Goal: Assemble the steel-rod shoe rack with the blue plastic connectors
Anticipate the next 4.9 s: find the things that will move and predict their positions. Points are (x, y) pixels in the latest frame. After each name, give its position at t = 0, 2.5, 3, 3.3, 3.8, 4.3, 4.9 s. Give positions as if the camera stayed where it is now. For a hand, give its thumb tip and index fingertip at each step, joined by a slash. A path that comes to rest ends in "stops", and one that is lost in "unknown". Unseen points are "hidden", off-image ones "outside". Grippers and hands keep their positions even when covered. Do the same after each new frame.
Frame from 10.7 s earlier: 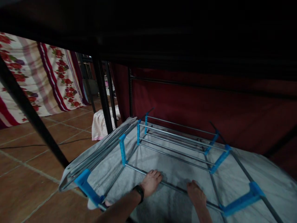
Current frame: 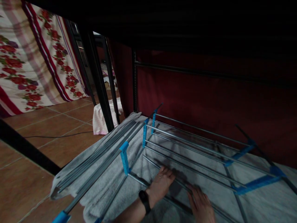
steel rod: (185, 185) (189, 163) (185, 154) (184, 152) (186, 154) (187, 156) (189, 157)
steel shoe rack frame with blue connectors: (183, 167) (183, 167) (183, 160) (182, 157) (183, 163) stops
right hand: (189, 196)/(186, 189) (189, 166)/(189, 165) (188, 158)/(186, 157) (187, 155)/(185, 154) (190, 161)/(180, 150) stops

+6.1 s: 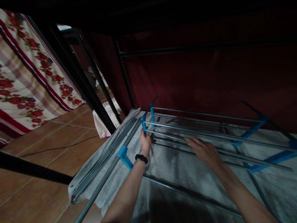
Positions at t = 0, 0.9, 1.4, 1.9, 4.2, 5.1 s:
steel rod: (199, 145) (197, 143) (199, 142) (199, 141) (192, 136) (192, 137)
steel shoe rack frame with blue connectors: (193, 153) (193, 152) (194, 152) (193, 151) (192, 143) (194, 145)
left hand: (148, 132)/(148, 128) (148, 132)/(148, 128) (149, 132)/(148, 129) (149, 132)/(148, 128) (269, 153)/(259, 151) (268, 153)/(258, 151)
right hand: (193, 146)/(185, 139) (190, 144)/(186, 138) (188, 141)/(186, 139) (188, 141)/(185, 139) (262, 155)/(263, 146) (265, 153)/(258, 147)

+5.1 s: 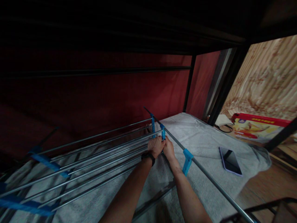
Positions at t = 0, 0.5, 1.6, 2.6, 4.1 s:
left hand: (163, 140)/(161, 142) (163, 140)/(162, 142) (162, 141)/(162, 141) (161, 140)/(162, 139) (150, 149)/(148, 149)

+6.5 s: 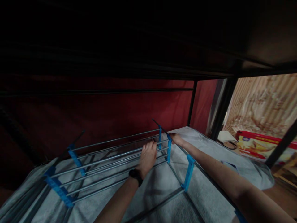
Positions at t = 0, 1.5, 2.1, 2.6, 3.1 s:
left hand: (155, 150)/(157, 144) (164, 144)/(167, 142) stops

